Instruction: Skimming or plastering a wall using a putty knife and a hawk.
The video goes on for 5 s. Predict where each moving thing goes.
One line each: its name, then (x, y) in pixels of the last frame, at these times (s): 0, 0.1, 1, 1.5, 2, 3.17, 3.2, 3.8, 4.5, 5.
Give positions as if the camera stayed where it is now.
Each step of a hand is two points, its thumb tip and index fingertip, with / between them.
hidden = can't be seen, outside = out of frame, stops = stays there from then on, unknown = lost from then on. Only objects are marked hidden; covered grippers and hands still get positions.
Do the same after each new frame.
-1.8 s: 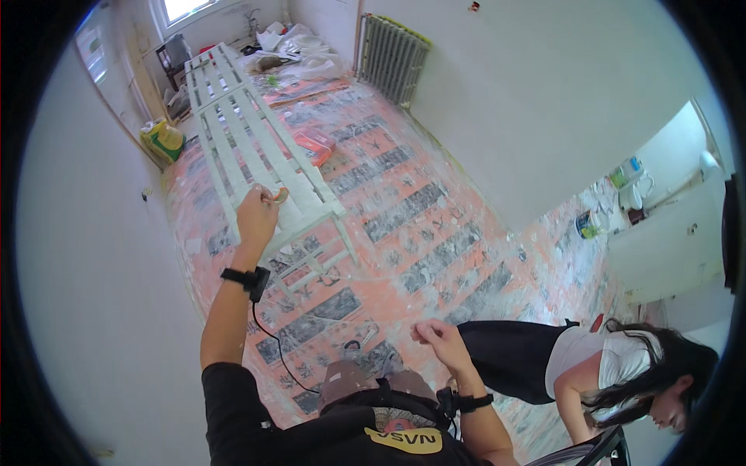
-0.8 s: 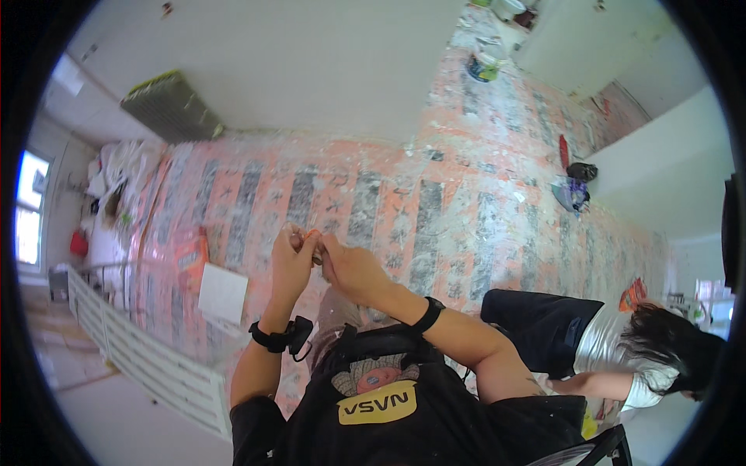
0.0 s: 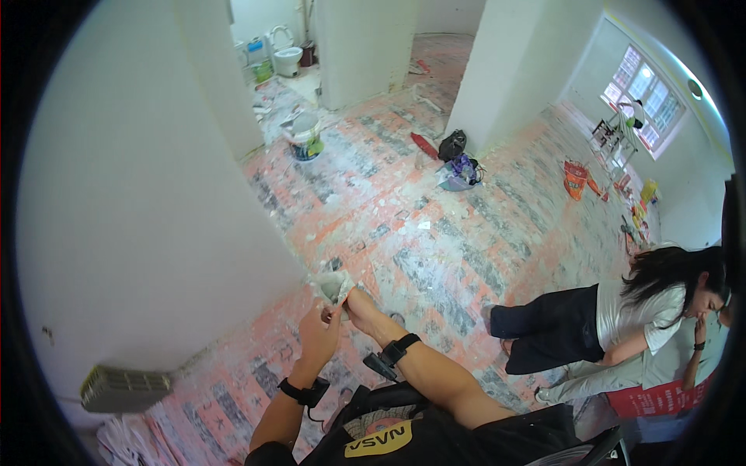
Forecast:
white work glove with orange cuff: (333, 285) (341, 260) (402, 117) (375, 86) (369, 76) (358, 60) (361, 61) hidden hidden hidden
left hand: (340, 309)/(332, 314) (354, 277)/(348, 281) (413, 125)/(407, 130) (389, 86)/(385, 91) (382, 68)/(380, 72) (368, 56)/(367, 58) (370, 56)/(370, 58) (327, 104)/(326, 107) (296, 142)/(287, 145) (292, 125)/(292, 131)
right hand: (337, 282)/(327, 291) (351, 252)/(336, 255) (403, 112)/(394, 113) (369, 85)/(362, 88) (381, 85)/(374, 94) (356, 66)/(352, 71) (358, 66)/(354, 72) (366, 96)/(370, 100) (314, 106)/(313, 105) (303, 105)/(300, 106)

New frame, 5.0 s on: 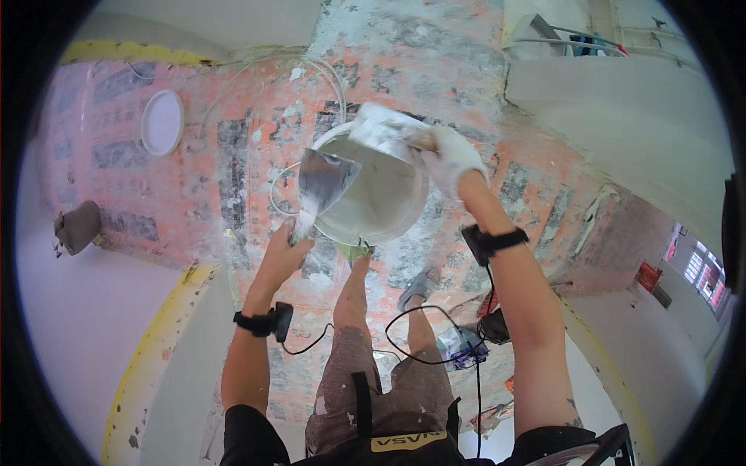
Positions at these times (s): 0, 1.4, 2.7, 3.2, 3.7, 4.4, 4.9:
wide metal putty knife: (322, 186) (598, 363) outside outside outside outside outside
rectangular plastering trowel: (390, 133) (531, 440) outside outside outside outside (468, 459)
left hand: (311, 234)/(302, 230) (589, 376)/(602, 366) outside outside outside outside outside
right hand: (421, 151)/(418, 135) (537, 455)/(544, 452) outside outside outside outside outside/(473, 465)

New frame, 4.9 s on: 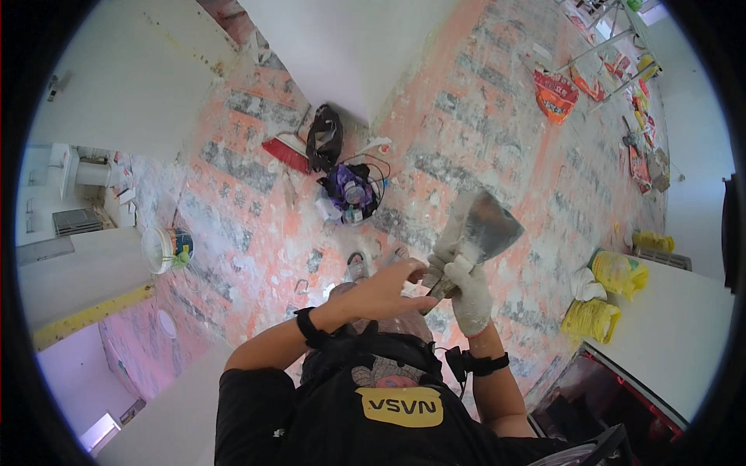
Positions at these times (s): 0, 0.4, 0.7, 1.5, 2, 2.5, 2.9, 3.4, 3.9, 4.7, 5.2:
wide metal putty knife: (484, 233) (338, 244) (282, 253) (280, 284) (285, 264) (286, 240) (283, 214) (246, 215) (221, 231) (232, 193) (279, 177)
rectangular plastering trowel: (452, 250) (349, 244) (303, 254) (303, 285) (309, 269) (309, 248) (304, 223) (269, 218) (245, 235) (255, 211) (301, 197)
plastic bag stuffed with purple cloth and cables: (350, 191) (350, 191) (350, 191) (350, 191) (355, 194) (415, 194) (463, 191) (452, 172) stops
black leather handbag: (324, 137) (324, 137) (324, 137) (324, 137) (324, 137) (324, 137) (324, 137) (324, 137) (322, 132) (355, 150) (424, 165)
left hand: (431, 301)/(423, 270) (352, 279)/(343, 267) (302, 277)/(296, 270) (307, 293)/(292, 297) (314, 276)/(301, 278) (315, 258)/(303, 256) (310, 231)/(300, 231) (272, 229)/(265, 228) (242, 243)/(236, 243) (255, 218)/(243, 215) (298, 207)/(281, 200)
right hand: (452, 266)/(451, 247) (341, 266)/(347, 253) (332, 256)/(335, 254) (382, 194)/(390, 193) (388, 194)/(390, 194) (454, 187)/(458, 186) (498, 190)/(505, 189) (352, 174)/(354, 179) (327, 151)/(330, 153) (345, 169)/(349, 174) (407, 194)/(413, 198)

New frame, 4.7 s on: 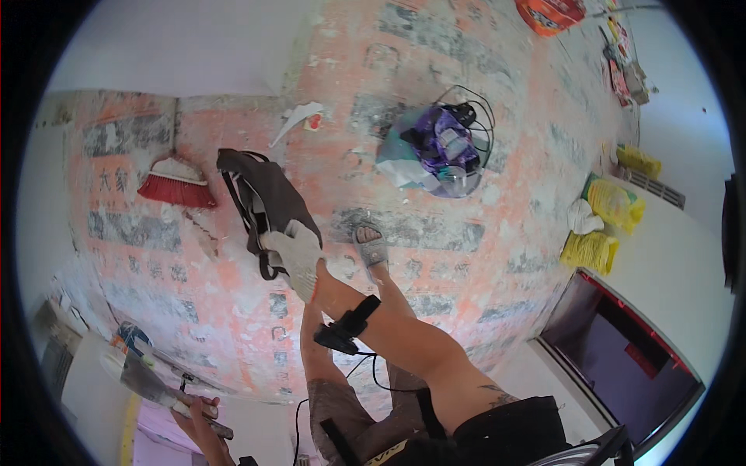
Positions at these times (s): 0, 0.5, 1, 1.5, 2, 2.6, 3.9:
wide metal putty knife: (142, 380) (175, 361) (174, 363) (194, 355) (190, 354) (202, 356) (171, 449)
rectangular plastering trowel: (184, 377) (228, 350) (235, 351) (253, 345) (248, 343) (257, 346) (193, 443)
black leather handbag: (268, 207) (396, 187) (480, 191) (473, 167) (469, 171) (457, 157) (467, 162)
left hand: (194, 399)/(176, 389) (240, 390)/(206, 375) (253, 394)/(210, 377) (268, 389)/(236, 372) (261, 387)/(228, 370) (274, 389)/(249, 374) (180, 446)/(179, 438)
right hand: (266, 238)/(278, 242) (399, 246)/(409, 245) (523, 209)/(527, 203) (518, 160)/(521, 154) (512, 171)/(517, 163) (511, 138)/(515, 127) (627, 318)/(617, 314)

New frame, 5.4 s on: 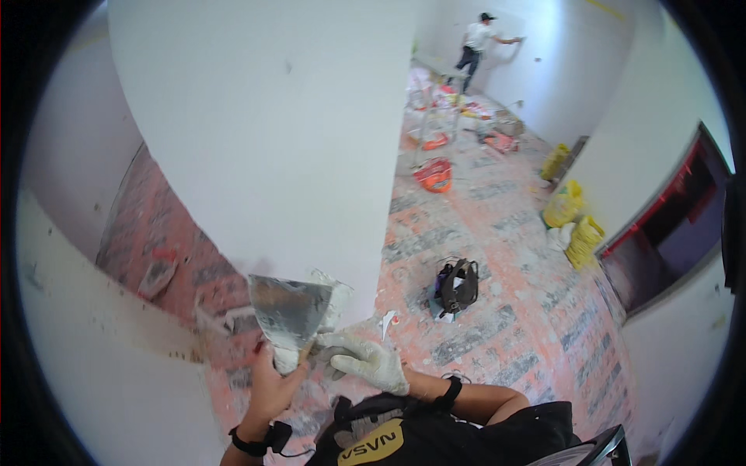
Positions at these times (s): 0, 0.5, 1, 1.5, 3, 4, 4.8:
wide metal putty knife: (288, 315) (345, 287) (390, 299) (251, 167) (357, 264) (341, 271) (266, 304)
rectangular plastering trowel: (326, 309) (430, 318) (465, 293) (494, 326) (499, 382) (490, 378) (472, 388)
left hand: (304, 366)/(289, 347) (343, 335)/(329, 312) (365, 346)/(348, 324) (193, 203)/(201, 184) (337, 285)/(338, 271) (324, 294)/(324, 279) (251, 318)/(248, 315)
right hand: (335, 366)/(321, 351) (424, 333)/(419, 327) (468, 298)/(461, 293) (497, 325)/(494, 335) (504, 380)/(501, 390) (494, 375)/(491, 384) (475, 385)/(474, 396)

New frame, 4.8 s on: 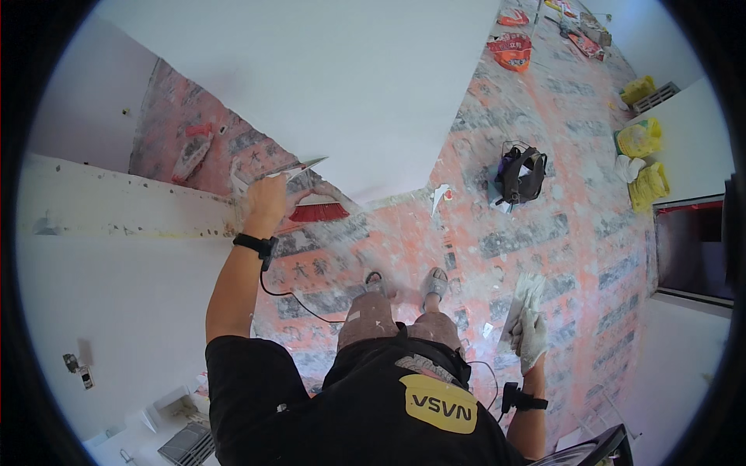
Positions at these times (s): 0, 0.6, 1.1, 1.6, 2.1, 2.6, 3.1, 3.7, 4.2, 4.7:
wide metal putty knife: (302, 168) (335, 176) (222, 135) (275, 153) (298, 144) (207, 46) hidden hidden hidden outside
rectangular plastering trowel: (522, 313) (497, 336) (500, 324) (512, 292) (525, 292) (546, 294) (548, 274) (549, 253) (552, 275) (548, 306)
left hand: (282, 186)/(279, 182) (314, 191)/(315, 190) (182, 173)/(190, 152) (239, 172)/(243, 165) (273, 167)/(272, 162) (215, 107)/(240, 112) unknown
right hand: (527, 311)/(522, 323) (499, 340)/(493, 350) (511, 313)/(505, 324) (518, 294)/(513, 303) (532, 289)/(525, 303) (549, 289)/(553, 276) (556, 282)/(562, 264) (548, 266)/(537, 263) (551, 284)/(547, 283) (551, 304)/(544, 315)

